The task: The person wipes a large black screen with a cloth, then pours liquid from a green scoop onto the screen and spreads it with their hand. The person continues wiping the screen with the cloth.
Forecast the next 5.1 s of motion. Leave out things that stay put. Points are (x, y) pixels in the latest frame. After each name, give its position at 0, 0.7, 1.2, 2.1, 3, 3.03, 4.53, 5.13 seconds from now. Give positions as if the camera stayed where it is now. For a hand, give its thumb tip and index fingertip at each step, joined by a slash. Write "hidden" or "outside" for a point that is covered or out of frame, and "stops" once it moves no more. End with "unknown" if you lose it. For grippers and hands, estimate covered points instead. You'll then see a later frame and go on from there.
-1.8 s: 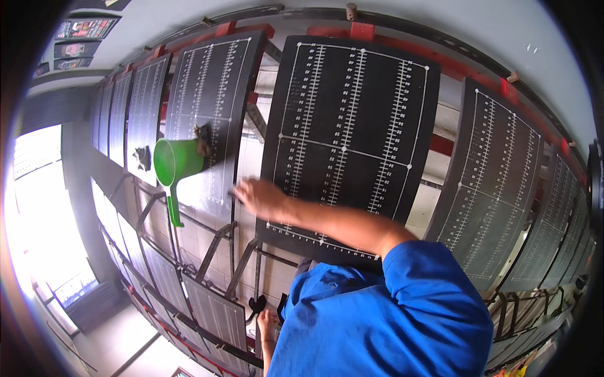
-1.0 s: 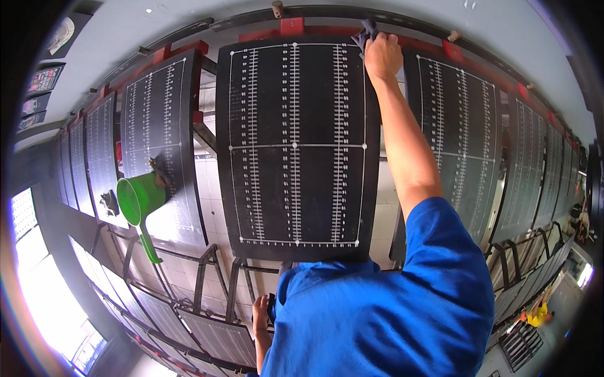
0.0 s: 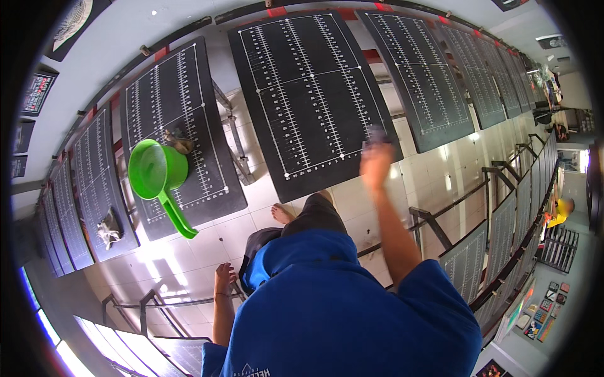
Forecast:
green plastic scoop: (156, 171) (156, 171) (156, 171) (156, 171) (156, 171) (156, 171) (147, 179) (107, 203)
dark gray cloth: (375, 139) (250, 267) (230, 303) hidden hidden hidden hidden hidden
light gray crumpled rag: (109, 229) (109, 229) (109, 229) (109, 229) (107, 239) (110, 242) hidden hidden
left hand: (227, 264)/(230, 264) (232, 273)/(236, 272) (243, 301)/(237, 297) (193, 302)/(185, 299) (116, 243)/(111, 249) (118, 250)/(114, 256) (165, 220)/(166, 227) (121, 239)/(127, 238)
right hand: (366, 153)/(370, 153) (263, 253)/(256, 248) (241, 299)/(236, 297) (171, 251)/(168, 249) (144, 152)/(149, 144) (146, 150)/(151, 141) (167, 145)/(168, 137) (127, 191)/(127, 187)

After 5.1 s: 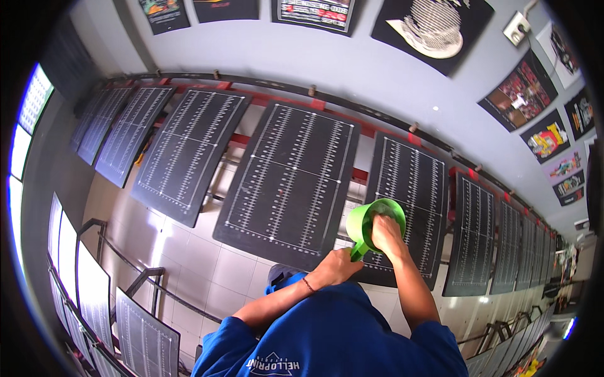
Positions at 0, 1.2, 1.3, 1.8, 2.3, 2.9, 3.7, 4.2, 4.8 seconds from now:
green plastic scoop: (372, 224) (345, 214) (348, 215) (363, 215) (305, 193) (296, 196) stops
small gray-brown scrubbing cloth: hidden (360, 205) (359, 201) (376, 203) (402, 216) (415, 207) (430, 195) hidden hidden
left hand: (362, 264)/(349, 263) (327, 258)/(324, 256) (332, 256)/(326, 255) (346, 255)/(335, 259) (297, 236)/(291, 243) (243, 249)/(252, 258) (334, 306)/(328, 312) (316, 303)/(315, 313) (277, 338)/(276, 345)
right hand: (378, 227)/(375, 223) (358, 202)/(365, 199) (353, 202)/(361, 201) (379, 198)/(380, 201) (398, 223)/(411, 214) (405, 194)/(413, 187) (414, 202)/(424, 192) (357, 220)/(364, 203) (417, 150)/(424, 144)

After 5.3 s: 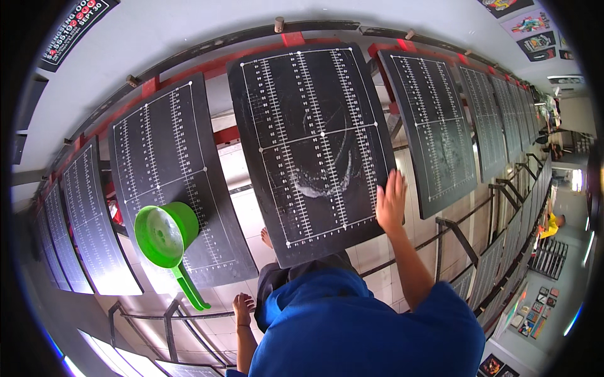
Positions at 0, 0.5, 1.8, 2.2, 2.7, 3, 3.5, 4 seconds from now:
left hand: (243, 295)/(249, 297) (223, 293)/(228, 294) (228, 291)/(232, 292) (231, 297)/(235, 297) (245, 311)/(249, 311) (249, 310)/(252, 310) (253, 309)/(256, 310) (256, 305)/(260, 305)
right hand: (379, 185)/(393, 169) (348, 210)/(361, 192) (353, 218)/(361, 201) (281, 244)/(281, 226) (276, 244)/(281, 219) (243, 151)/(251, 125) (241, 162)/(249, 135) (252, 223)/(249, 198)

